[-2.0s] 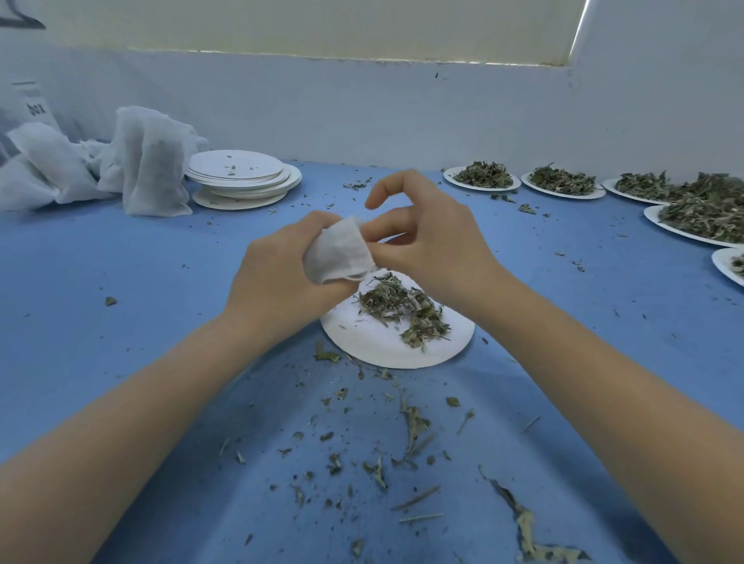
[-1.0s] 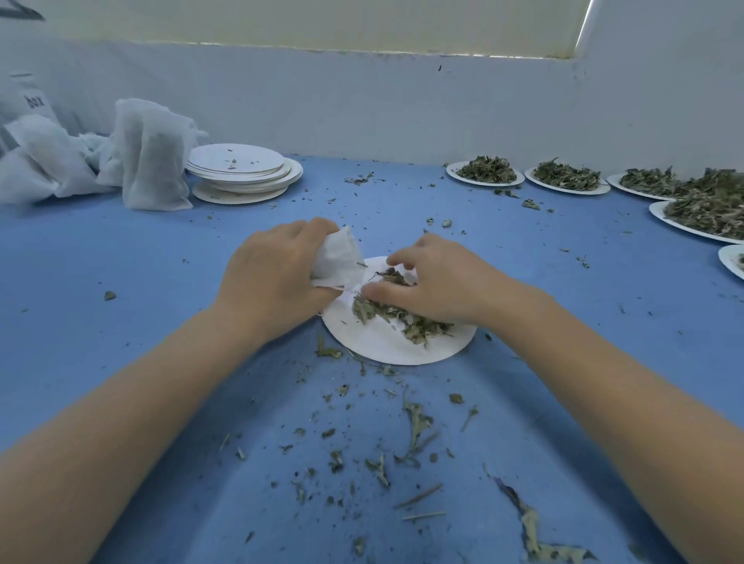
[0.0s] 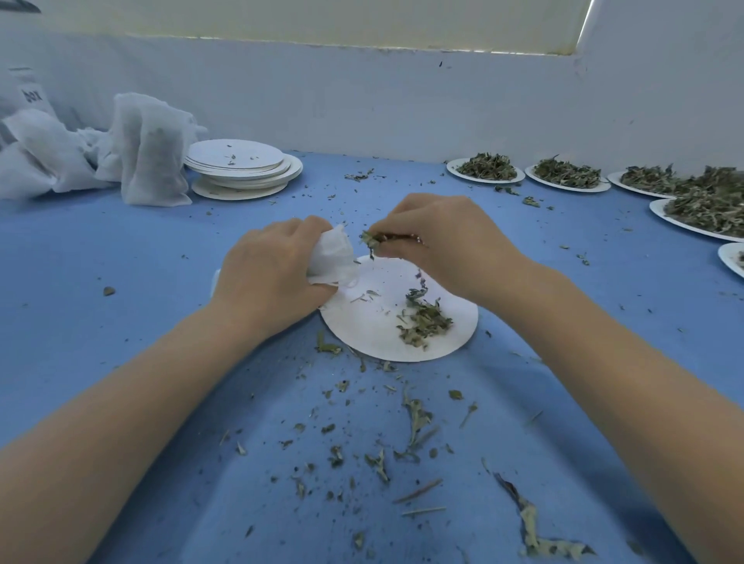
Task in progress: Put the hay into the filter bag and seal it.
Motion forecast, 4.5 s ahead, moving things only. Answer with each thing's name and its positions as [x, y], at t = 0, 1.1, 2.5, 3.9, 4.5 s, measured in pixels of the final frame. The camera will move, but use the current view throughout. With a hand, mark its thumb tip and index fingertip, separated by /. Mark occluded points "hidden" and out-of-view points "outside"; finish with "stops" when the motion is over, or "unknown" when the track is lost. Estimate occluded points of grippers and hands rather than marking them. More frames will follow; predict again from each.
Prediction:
white filter bag: [321, 259] [346, 267] [320, 252] [306, 230] [299, 231]
portion of dried hay: [386, 242] [408, 319] [416, 317] hidden hidden
left hand: [334, 273]/[328, 223] [369, 280]/[355, 242] [320, 276]/[317, 224] [332, 254]/[311, 216] [327, 259]/[301, 217]
right hand: [374, 240]/[362, 235] [362, 265]/[334, 266] [387, 317]/[378, 316] [341, 215]/[293, 215] [344, 254]/[358, 209]

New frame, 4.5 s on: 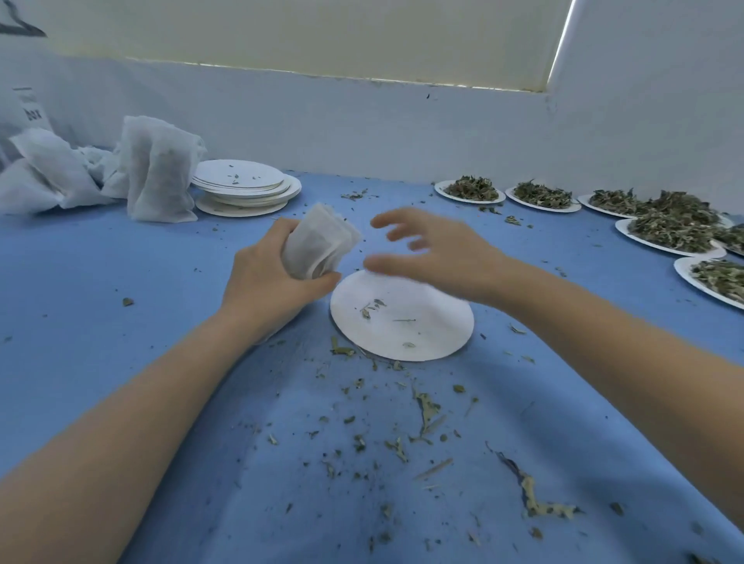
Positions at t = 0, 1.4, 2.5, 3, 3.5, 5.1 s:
white filter bag: [314, 247] [173, 190] [126, 193] stops
white paper plate: [402, 314] [238, 170] [244, 174] stops
white paper plate: [470, 193] [470, 193] [470, 193] [465, 192] [461, 191] [476, 321]
portion of dried hay: [472, 188] [472, 188] [472, 188] [468, 187] [464, 186] [494, 314]
left hand: [339, 271]/[315, 234] [174, 195]/[135, 173] [474, 198]/[460, 192] unknown
right hand: [360, 266]/[367, 227] [196, 177]/[266, 157] [495, 197]/[505, 202] unknown

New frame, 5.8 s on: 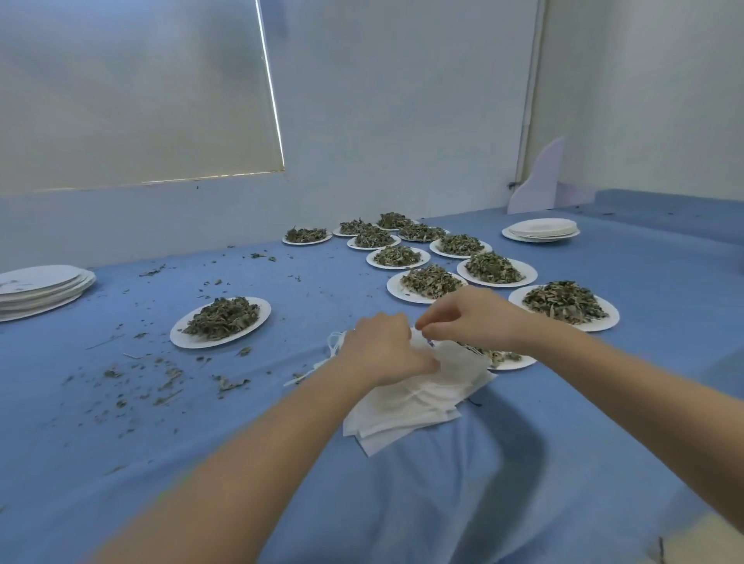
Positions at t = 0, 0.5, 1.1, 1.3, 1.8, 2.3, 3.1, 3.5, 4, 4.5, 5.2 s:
white filter bag: [413, 374] [375, 352] [233, 275] [212, 262] [164, 266] [165, 280] [150, 261] [131, 283] [138, 324] [145, 338] [153, 320]
left hand: [436, 364]/[409, 337] [342, 288]/[355, 289] [225, 214]/[207, 200] [196, 203]/[187, 196] [153, 198]/[153, 193] [146, 224]/[164, 221] [168, 222]/[186, 216] [174, 297]/[162, 264] [162, 320]/[160, 292] [173, 331]/[171, 302] [176, 320]/[165, 295]
right hand: [422, 330]/[410, 331] [353, 313]/[354, 295] [229, 221]/[235, 196] [199, 214]/[200, 200] [161, 201]/[162, 210] [153, 230]/[155, 238] [163, 256]/[146, 260] [132, 216]/[110, 273] [199, 313]/[205, 298] [199, 329]/[205, 316] [176, 304]/[182, 307]

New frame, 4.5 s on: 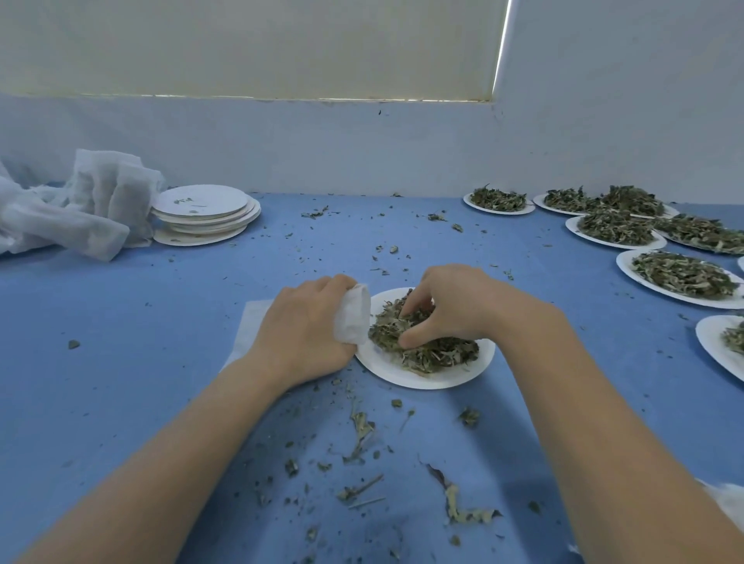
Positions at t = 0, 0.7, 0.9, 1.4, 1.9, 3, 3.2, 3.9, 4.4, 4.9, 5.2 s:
white filter bag: [314, 323] [329, 304] [335, 307] [343, 304] [342, 306] [341, 309] [335, 294] [359, 296] [372, 290] [343, 300] [342, 300]
portion of dried hay: [423, 335] [417, 332] [418, 334] [422, 337] [422, 337] [413, 326] [410, 326] [420, 339] [420, 339] [414, 337] [413, 336]
left hand: [352, 328]/[354, 284] [360, 317]/[353, 277] [363, 321]/[361, 279] [362, 307]/[357, 281] [358, 323]/[352, 267] [366, 322]/[351, 278] [364, 308]/[339, 272] [384, 309]/[370, 272] [393, 312]/[384, 253] [343, 321]/[340, 272] [345, 322]/[338, 268]
right hand: [392, 343]/[395, 315] [371, 300]/[376, 304] [370, 302]/[384, 313] [366, 305]/[347, 294] [384, 294]/[368, 286] [388, 250]/[384, 245] [382, 249]/[379, 242] [385, 299]/[353, 282] [381, 300]/[364, 292] [388, 375]/[380, 335] [404, 353]/[392, 344]

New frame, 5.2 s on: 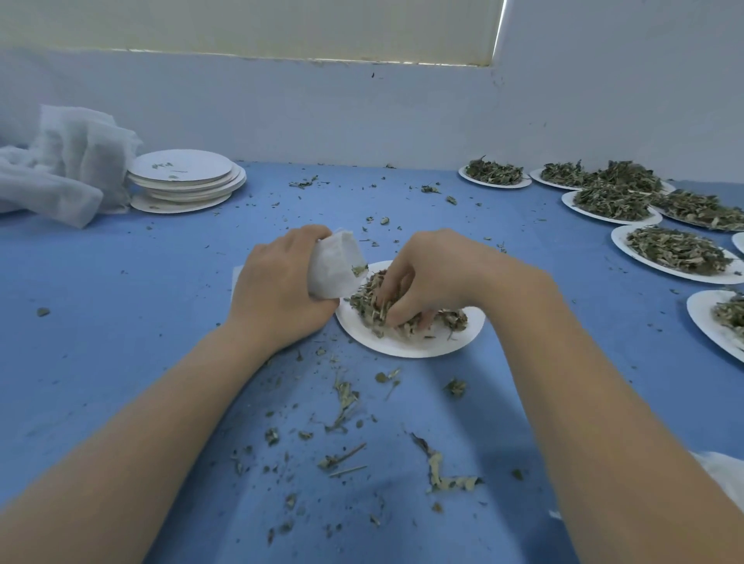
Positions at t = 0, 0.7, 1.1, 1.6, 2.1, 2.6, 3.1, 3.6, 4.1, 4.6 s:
white filter bag: [328, 269] [347, 268] [340, 264] [349, 264] [343, 260] [352, 266] [343, 266] [349, 272] [344, 268] [348, 262]
portion of dried hay: [401, 306] [411, 301] [411, 301] [411, 301] [411, 301] [411, 301] [409, 293] [407, 279] [394, 299] [394, 299]
left hand: [331, 291]/[324, 235] [360, 281]/[348, 239] [364, 273]/[349, 234] [369, 278]/[360, 233] [358, 276]/[349, 230] [369, 283]/[361, 227] [354, 284]/[341, 231] [354, 292]/[351, 237] [370, 279]/[359, 239] [370, 282]/[358, 236]
right hand: [391, 323]/[379, 314] [361, 263]/[345, 249] [367, 261]/[337, 259] [357, 250]/[368, 229] [376, 249]/[369, 239] [364, 277]/[343, 269] [428, 330]/[430, 301] [425, 266]/[415, 261] [351, 270]/[334, 252] [362, 254]/[342, 252]

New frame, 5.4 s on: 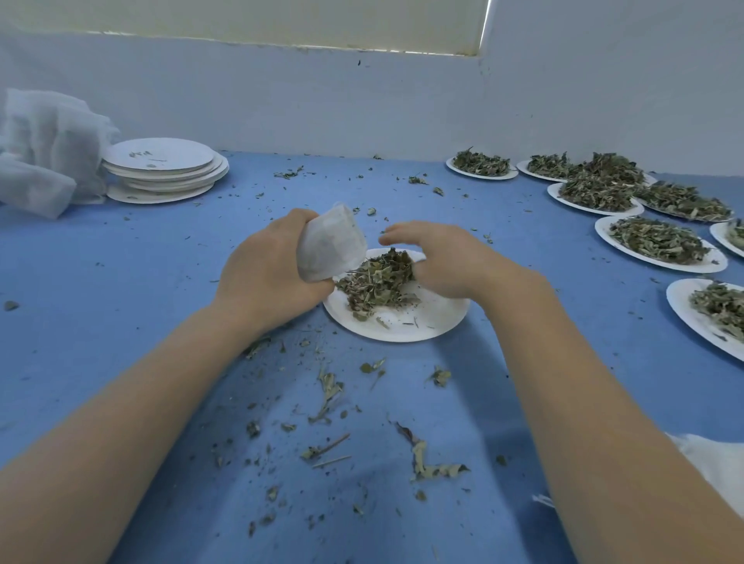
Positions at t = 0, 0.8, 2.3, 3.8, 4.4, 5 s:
portion of dried hay: [378, 283] [389, 270] [381, 295] [381, 295] [381, 295] [374, 299]
left hand: [329, 274]/[318, 221] [335, 281]/[321, 226] [355, 266]/[336, 214] [364, 266]/[337, 222] [330, 269]/[316, 217] [311, 264]/[301, 217]
right hand: [418, 263]/[375, 241] [415, 250]/[406, 251] [355, 247]/[341, 242] [354, 243]/[338, 244] [358, 230]/[343, 215] [400, 255]/[347, 247]

